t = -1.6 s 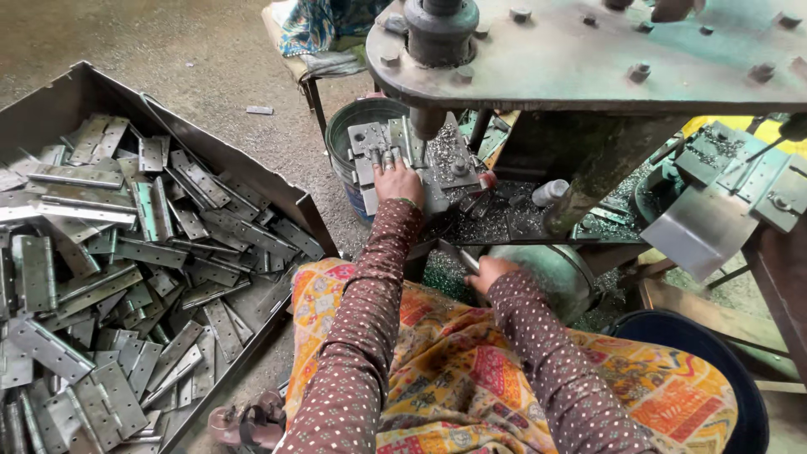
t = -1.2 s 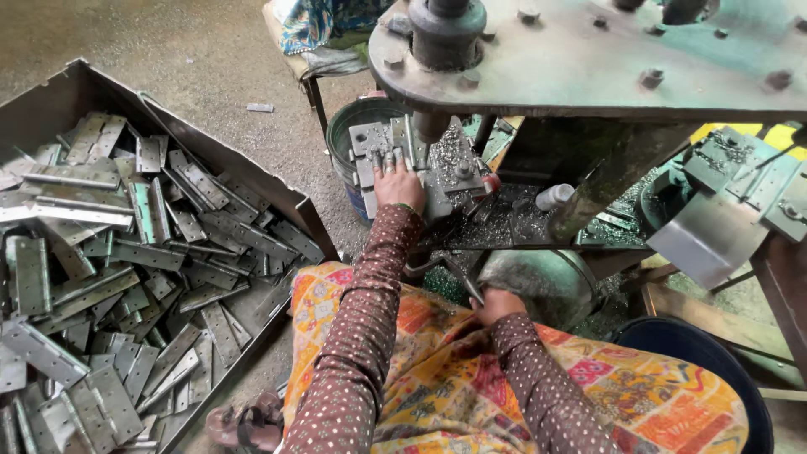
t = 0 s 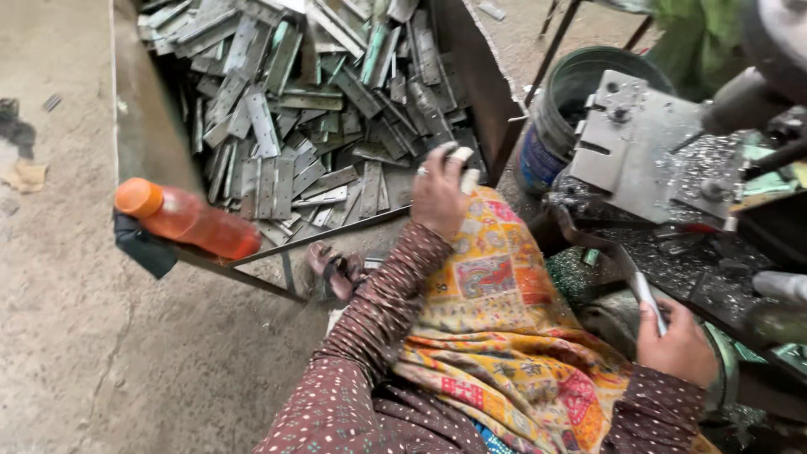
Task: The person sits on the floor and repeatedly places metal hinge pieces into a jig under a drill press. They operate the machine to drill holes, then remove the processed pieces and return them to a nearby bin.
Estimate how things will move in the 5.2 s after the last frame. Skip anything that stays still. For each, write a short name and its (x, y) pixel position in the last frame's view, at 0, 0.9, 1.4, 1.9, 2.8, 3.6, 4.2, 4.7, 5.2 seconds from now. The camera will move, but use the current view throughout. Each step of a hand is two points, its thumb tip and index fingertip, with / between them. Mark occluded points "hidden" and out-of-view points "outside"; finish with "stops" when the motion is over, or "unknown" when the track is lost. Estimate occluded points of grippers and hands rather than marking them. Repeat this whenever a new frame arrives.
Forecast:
bent metal drill press lever: (629, 271) (633, 271) (622, 270) (626, 275) (616, 264) (612, 268) (612, 269) (611, 272) (594, 281)
steel hinge: hidden (357, 170) (581, 126) (643, 167) (643, 148) (653, 131) (655, 117) (656, 110) (662, 107)
left hand: (471, 178)/(461, 156) (365, 186)/(347, 169) (555, 135)/(557, 113) (626, 209)/(633, 180) (624, 181)/(630, 161) (629, 176)/(626, 168) (629, 161)/(621, 159) (629, 158)/(619, 155) (632, 151)/(620, 153)
right hand: (649, 308)/(664, 310) (640, 300)/(657, 298) (630, 298)/(648, 298) (620, 304)/(631, 324) (609, 302)/(628, 306) (603, 301)/(622, 303) (603, 303)/(621, 310) (604, 302)/(624, 306) (582, 311)/(598, 315)

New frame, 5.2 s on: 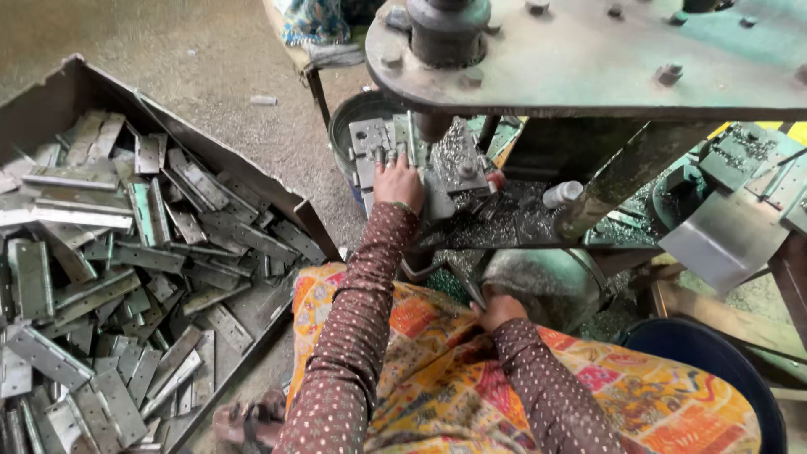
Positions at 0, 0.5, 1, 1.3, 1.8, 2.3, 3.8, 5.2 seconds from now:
steel hinge: (407, 139) (426, 198) (412, 178) (404, 200) (423, 191) (422, 188) (417, 174) (417, 167)
left hand: (411, 178)/(407, 181) (436, 234)/(426, 216) (419, 192)/(412, 189) (397, 218)/(390, 193) (420, 225)/(408, 194) (429, 226)/(411, 191) (426, 200)/(406, 181) (432, 197)/(406, 185)
right hand: (470, 308)/(484, 302) (478, 272)/(487, 262) (478, 277)/(488, 263) (477, 277)/(486, 265) (477, 275)/(488, 266) (476, 283)/(491, 285) (470, 302)/(489, 298) (477, 298)/(492, 292)

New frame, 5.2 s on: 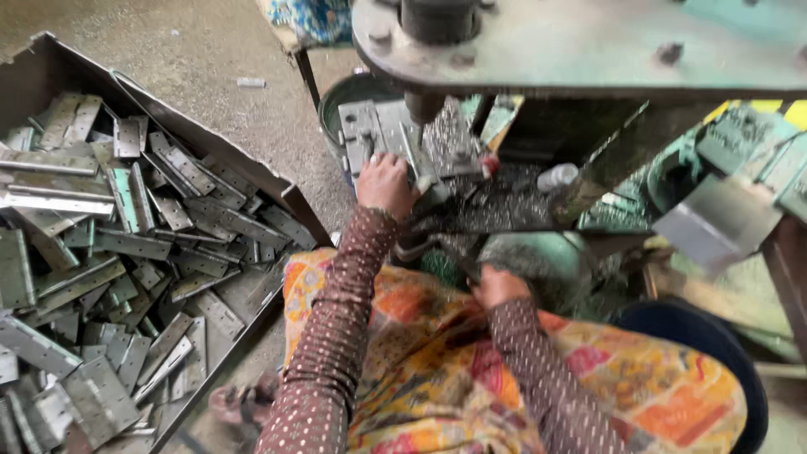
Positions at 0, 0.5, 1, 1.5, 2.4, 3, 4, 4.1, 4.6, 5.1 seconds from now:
steel hinge: (410, 151) (408, 150) (411, 153) (407, 135) (398, 131) (397, 124) stops
steel hinge: hidden hidden hidden hidden hidden hidden (108, 382) (146, 358) (393, 182) (410, 177)
left hand: (426, 182)/(399, 170) (421, 188)/(401, 174) (408, 177)/(404, 174) (402, 160)/(403, 155) (403, 166)/(397, 154) (194, 359)/(175, 349) (137, 386)/(107, 392) (151, 363)/(122, 370) (390, 204)/(381, 180) (420, 209)/(398, 178)

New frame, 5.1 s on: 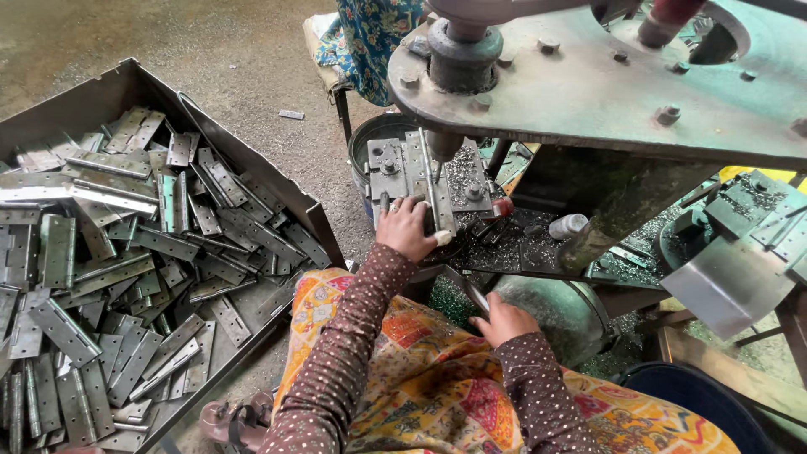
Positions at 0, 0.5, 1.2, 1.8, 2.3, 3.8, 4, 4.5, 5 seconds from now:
steel hinge: (431, 206) (435, 207) (437, 190) (426, 183) (429, 176) (429, 157) (426, 155) (426, 149) (435, 200)
left hand: (439, 236)/(421, 205) (443, 234)/(424, 205) (441, 232)/(427, 213) (427, 206)/(420, 192) (425, 205)/(424, 196) (420, 185)/(421, 183) (424, 184)/(423, 183) (418, 188)/(419, 186) (424, 238)/(425, 228)
right hand: (476, 318)/(494, 306) (472, 320)/(485, 311) (477, 326)/(488, 320) (474, 318)/(483, 306) (479, 310)/(494, 308) (473, 317)/(493, 316) (477, 311)/(492, 308) (475, 325)/(487, 315) (487, 291)/(493, 285)

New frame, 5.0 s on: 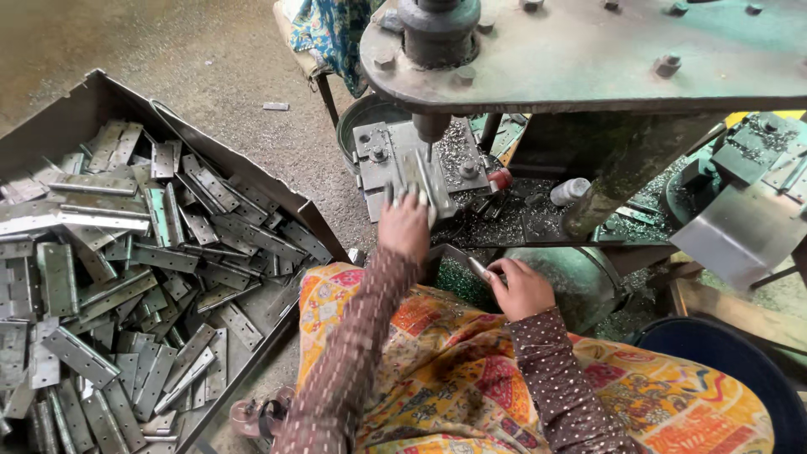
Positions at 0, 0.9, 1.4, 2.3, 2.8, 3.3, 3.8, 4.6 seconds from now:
bent metal drill press lever: (468, 261) (461, 260) (465, 264) (470, 280) (471, 262) (471, 274) (469, 268) (480, 277)
steel hinge: (426, 183) (391, 189) (422, 187) (419, 172) (417, 163) (416, 153) (408, 126) hidden
left hand: (419, 224)/(419, 213) (396, 195)/(374, 193) (434, 222)/(415, 198) (418, 193)/(414, 175) (424, 196)/(419, 191) (421, 192)/(417, 183) (407, 178)/(406, 176) (377, 221)/(369, 194)
right hand: (489, 272)/(495, 266) (482, 276)/(486, 269) (484, 294)/(500, 289) (482, 302)/(492, 293) (482, 292)/(501, 288) (480, 300)/(494, 291) (480, 305)/(488, 297) (484, 294)/(503, 283)

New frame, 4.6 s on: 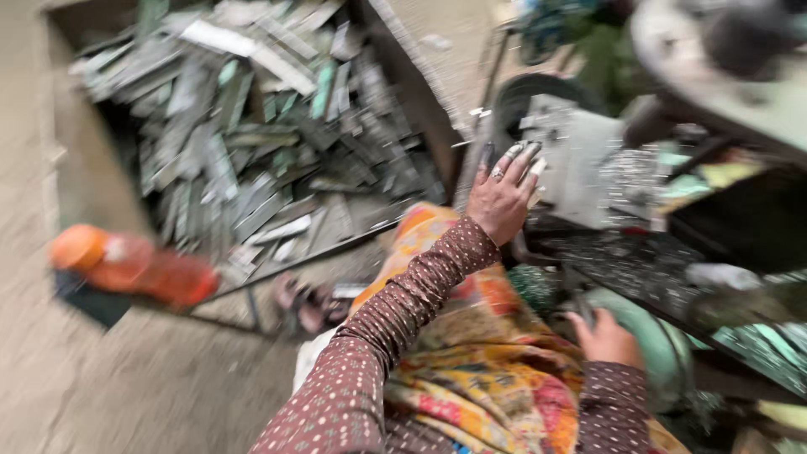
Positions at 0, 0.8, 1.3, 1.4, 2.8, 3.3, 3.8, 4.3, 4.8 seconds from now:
bent metal drill press lever: (576, 296) (581, 286) (585, 293) (585, 295) (571, 286) (580, 281) (572, 291) (566, 301) (580, 280)
steel hinge: hidden (258, 196) (255, 205) (258, 202) (593, 184) (586, 179) (590, 164) (592, 158) (598, 135)
left hand: (525, 191)/(534, 161) (266, 220)/(260, 206) (282, 217)/(276, 205) (281, 217)/(272, 200) (579, 220)/(576, 188) (567, 209)/(563, 200) (575, 200)/(571, 189) (576, 192)/(576, 181) (576, 175)/(574, 171)
right hand: (572, 314)/(595, 315) (583, 316)/(607, 317) (581, 317)/(604, 316) (581, 320)/(602, 317) (571, 321)/(586, 327) (581, 312)/(596, 318) (568, 320)/(585, 323) (568, 330)/(580, 337) (576, 310)/(592, 319)

